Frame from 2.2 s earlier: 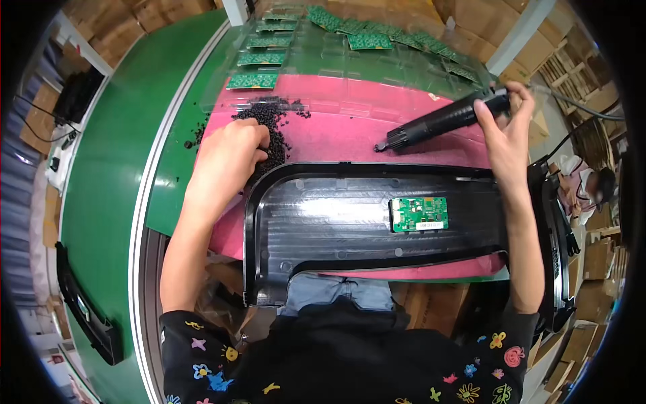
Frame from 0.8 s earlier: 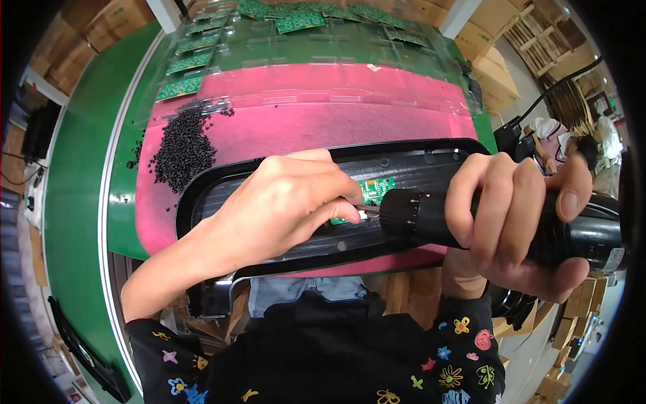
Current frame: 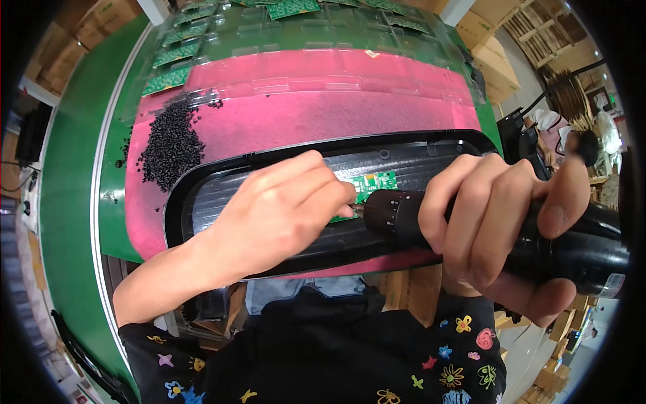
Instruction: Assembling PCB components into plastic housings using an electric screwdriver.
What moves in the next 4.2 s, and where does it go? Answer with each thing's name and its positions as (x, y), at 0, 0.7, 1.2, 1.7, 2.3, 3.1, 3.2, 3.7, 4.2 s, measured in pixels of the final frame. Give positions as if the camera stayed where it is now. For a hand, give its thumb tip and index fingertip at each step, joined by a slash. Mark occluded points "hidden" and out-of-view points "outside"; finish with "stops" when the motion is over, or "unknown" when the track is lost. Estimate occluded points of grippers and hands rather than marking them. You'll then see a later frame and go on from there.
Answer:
black electric screwdriver: (495, 234) (493, 143) (485, 134) (486, 184) (467, 250) (442, 158) (436, 160) (415, 120) (445, 184)
left hand: (337, 210)/(343, 196) (296, 209)/(330, 193) (295, 213)/(336, 194) (314, 205)/(345, 182) (329, 213)/(364, 188) (305, 196)/(309, 187) (303, 193)/(307, 186) (301, 193)/(307, 185) (319, 199)/(315, 191)
right hand: (552, 324)/(560, 214) (515, 149)/(475, 105) (505, 133)/(466, 99) (565, 203)/(526, 124) (542, 357)/(573, 237) (437, 173)/(397, 100) (431, 190)/(394, 106) (381, 132)/(359, 98) (547, 196)/(480, 118)

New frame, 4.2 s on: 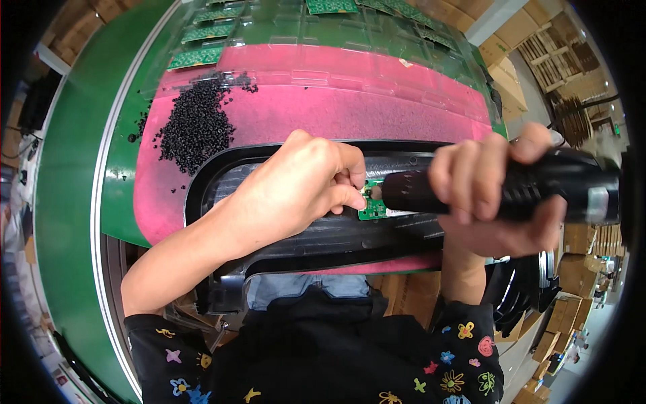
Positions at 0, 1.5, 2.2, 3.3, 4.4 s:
black electric screwdriver: (495, 192) (478, 207) (517, 227) (535, 179) (464, 113)
black plastic housing: (348, 210) (348, 210) (348, 210) (348, 210) (264, 83)
green circuit board: (382, 202) (382, 202) (382, 202) (382, 202) (161, 137)
left hand: (354, 196)/(351, 188) (347, 181)/(358, 169) (381, 217)/(396, 186) unknown
right hand: (568, 209)/(528, 143) (451, 256)/(420, 172) (575, 291)/(573, 209) (528, 189)/(499, 153) (571, 174)/(583, 171)

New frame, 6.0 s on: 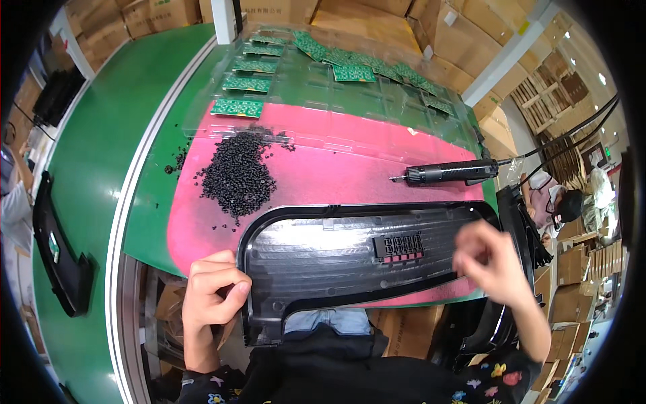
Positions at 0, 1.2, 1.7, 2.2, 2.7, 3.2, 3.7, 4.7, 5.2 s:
black electric screwdriver: (449, 173) (449, 173) (449, 173) (449, 173) (449, 173) (449, 173) (437, 134) (492, 212) (499, 220)
black plastic housing: (363, 258) (354, 247) stops
green circuit board: (353, 73) (375, 228) (414, 219) (387, 243) stops
left hand: (250, 286)/(242, 289) (291, 260)/(296, 223) (365, 246)/(385, 190) (352, 261)/(366, 225) (351, 260)/(365, 223) (238, 186)/(249, 162) (242, 170)/(243, 163) (380, 217)/(388, 206) (380, 224)/(381, 219)
right hand: (457, 256)/(458, 242) (380, 198)/(346, 184) (436, 246)/(446, 197) (411, 261)/(413, 228) (410, 261)/(412, 224) (485, 205)/(490, 169) (454, 122)/(470, 111) (562, 230)/(538, 188) (556, 250)/(533, 204)

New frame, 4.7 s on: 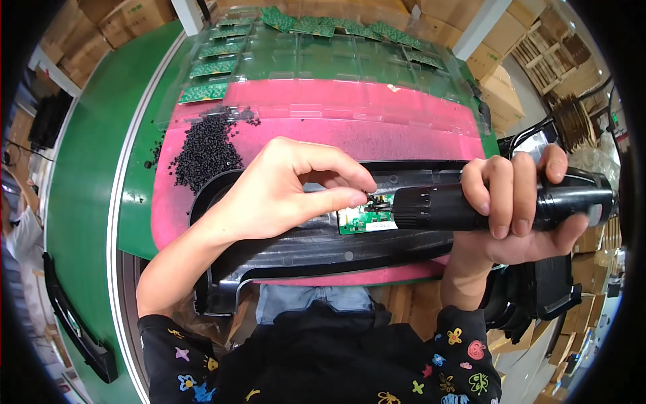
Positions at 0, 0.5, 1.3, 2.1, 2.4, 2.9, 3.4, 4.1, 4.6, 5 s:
black electric screwdriver: (495, 205) (502, 218) (497, 224) (503, 193) (498, 179) (488, 171) (476, 211) (477, 237) (483, 224) (457, 202)
left hand: (358, 200)/(366, 185) (361, 206)/(363, 199) (361, 226)/(356, 204) (354, 226)/(347, 211) (348, 238)/(348, 222) (341, 235)/(333, 226) (357, 233)/(351, 219) (371, 266)/(388, 259) (360, 212)/(363, 208) (341, 179)/(338, 172)
right hand: (585, 226)/(558, 166) (575, 251)/(551, 188) (570, 252)/(550, 195) (547, 202)/(503, 153) (511, 180)/(477, 145) (492, 169)/(460, 146) (558, 217)/(524, 173) (567, 245)/(551, 206) (560, 248)/(535, 196) (502, 210)/(450, 160)

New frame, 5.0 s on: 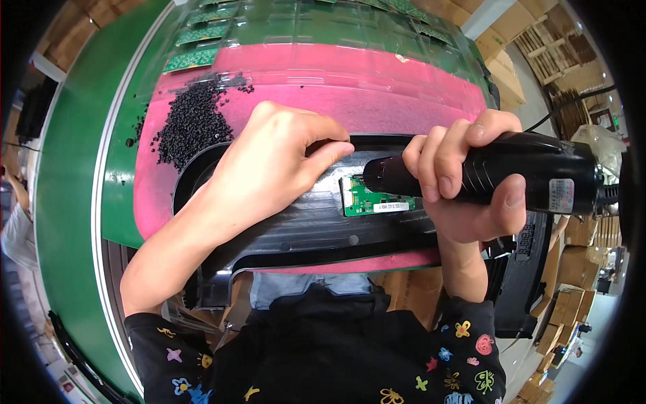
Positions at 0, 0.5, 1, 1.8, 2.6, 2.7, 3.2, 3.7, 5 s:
black electric screwdriver: (485, 174) (457, 116) (451, 87) (499, 180) (489, 194) (488, 195) (498, 207) (494, 201) (487, 219)
left hand: (344, 145)/(340, 138) (337, 163)/(338, 155) (335, 167)/(326, 162) (352, 206)/(351, 197) (355, 207)/(353, 200) (355, 207)/(355, 197) (353, 200)/(355, 186) (350, 201)/(356, 187) (361, 200)/(378, 168)
right hand: (538, 185)/(477, 122) (433, 128)/(395, 95) (399, 93)/(375, 82) (586, 195)/(533, 132) (587, 214)/(550, 154) (586, 220)/(548, 159) (592, 251)/(568, 177) (577, 236)/(529, 156) (584, 283)/(562, 193)

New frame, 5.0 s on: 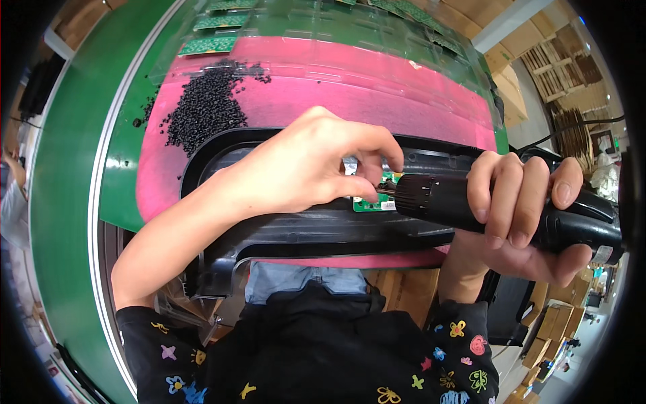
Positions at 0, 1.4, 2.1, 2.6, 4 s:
black electric screwdriver: (505, 212) (529, 184) (482, 107) stops
black plastic housing: (348, 200) (348, 200) (361, 217) (48, 115) (41, 268)
green circuit board: (380, 192) (380, 192) (389, 209) hidden (35, 266)
black plastic housing: hidden hidden hidden (513, 239) (337, 213)
left hand: (375, 196)/(394, 165) (175, 223)/(167, 243) (208, 297)/(232, 244) (66, 294)/(60, 257) (204, 209)/(186, 221)
right hand: (585, 276)/(566, 195) (529, 196)/(496, 160) (559, 149)/(556, 126) (538, 232)/(540, 238) (364, 66)/(358, 38)

